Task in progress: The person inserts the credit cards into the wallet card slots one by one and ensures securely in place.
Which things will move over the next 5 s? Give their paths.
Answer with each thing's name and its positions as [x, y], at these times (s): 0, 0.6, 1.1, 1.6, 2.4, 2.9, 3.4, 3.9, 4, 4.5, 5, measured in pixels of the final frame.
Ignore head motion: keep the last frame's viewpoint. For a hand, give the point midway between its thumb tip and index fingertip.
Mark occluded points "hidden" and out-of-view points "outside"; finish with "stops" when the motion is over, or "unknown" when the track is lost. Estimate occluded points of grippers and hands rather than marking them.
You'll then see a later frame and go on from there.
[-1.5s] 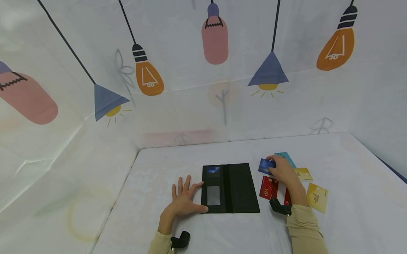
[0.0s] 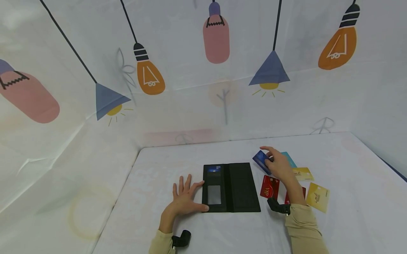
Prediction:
dark blue credit card: [263, 162] [257, 160] [248, 159] [237, 161] [221, 166] [215, 169] stops
right hand: [266, 154] [261, 153] [253, 153] [241, 157] [225, 163] [220, 166] [217, 168] [215, 169] [215, 168] [216, 166] [217, 164]

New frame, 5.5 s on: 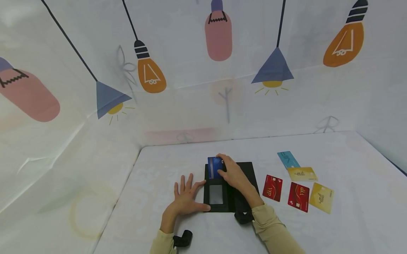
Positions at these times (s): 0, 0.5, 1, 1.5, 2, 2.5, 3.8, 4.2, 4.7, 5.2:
dark blue credit card: [216, 168] [215, 168] [216, 169] [216, 170] [215, 173] [216, 175] stops
right hand: [218, 165] [218, 165] [219, 166] [219, 167] [218, 172] [219, 174] [219, 181] [219, 176] [230, 168] [245, 161]

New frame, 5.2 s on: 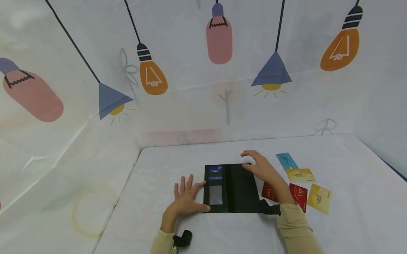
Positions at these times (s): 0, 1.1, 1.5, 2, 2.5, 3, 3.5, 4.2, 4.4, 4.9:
gold credit card: [300, 175] [300, 175] [298, 175] [298, 176] [298, 175] [299, 175] [305, 176] [308, 161] [307, 158] [296, 158]
right hand: [244, 161] [297, 173] [298, 176] [298, 176] [299, 176] [300, 176] [308, 173] [317, 158] [317, 154] [303, 151]

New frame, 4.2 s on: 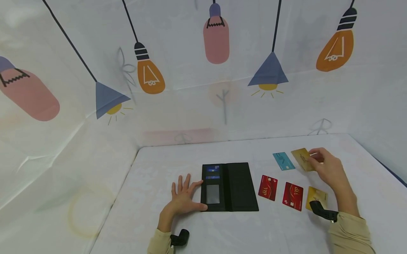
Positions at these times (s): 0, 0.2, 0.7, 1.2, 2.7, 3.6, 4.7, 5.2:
gold credit card: [304, 160] [303, 157] [292, 157] [275, 157] [220, 162] [210, 170] stops
right hand: [312, 157] [313, 153] [299, 151] [283, 152] [224, 158] [214, 167] stops

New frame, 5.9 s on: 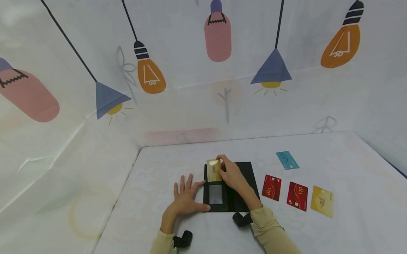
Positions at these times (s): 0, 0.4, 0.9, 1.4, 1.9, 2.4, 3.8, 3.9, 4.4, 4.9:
gold credit card: [214, 171] [215, 171] [215, 170] [215, 172] [214, 176] [215, 179] [215, 188] [215, 190] stops
right hand: [218, 166] [218, 166] [218, 166] [218, 167] [218, 173] [219, 175] [218, 184] [218, 185] [219, 186] [220, 178]

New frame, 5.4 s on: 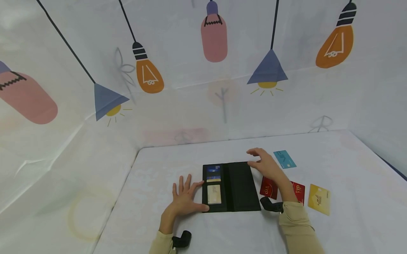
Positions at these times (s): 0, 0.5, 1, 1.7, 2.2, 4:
teal credit card: [285, 159] [285, 159] [285, 159] [284, 158] [283, 158] [257, 155]
right hand: [250, 158] [273, 153] [295, 155] [292, 162] [291, 161] [265, 150]

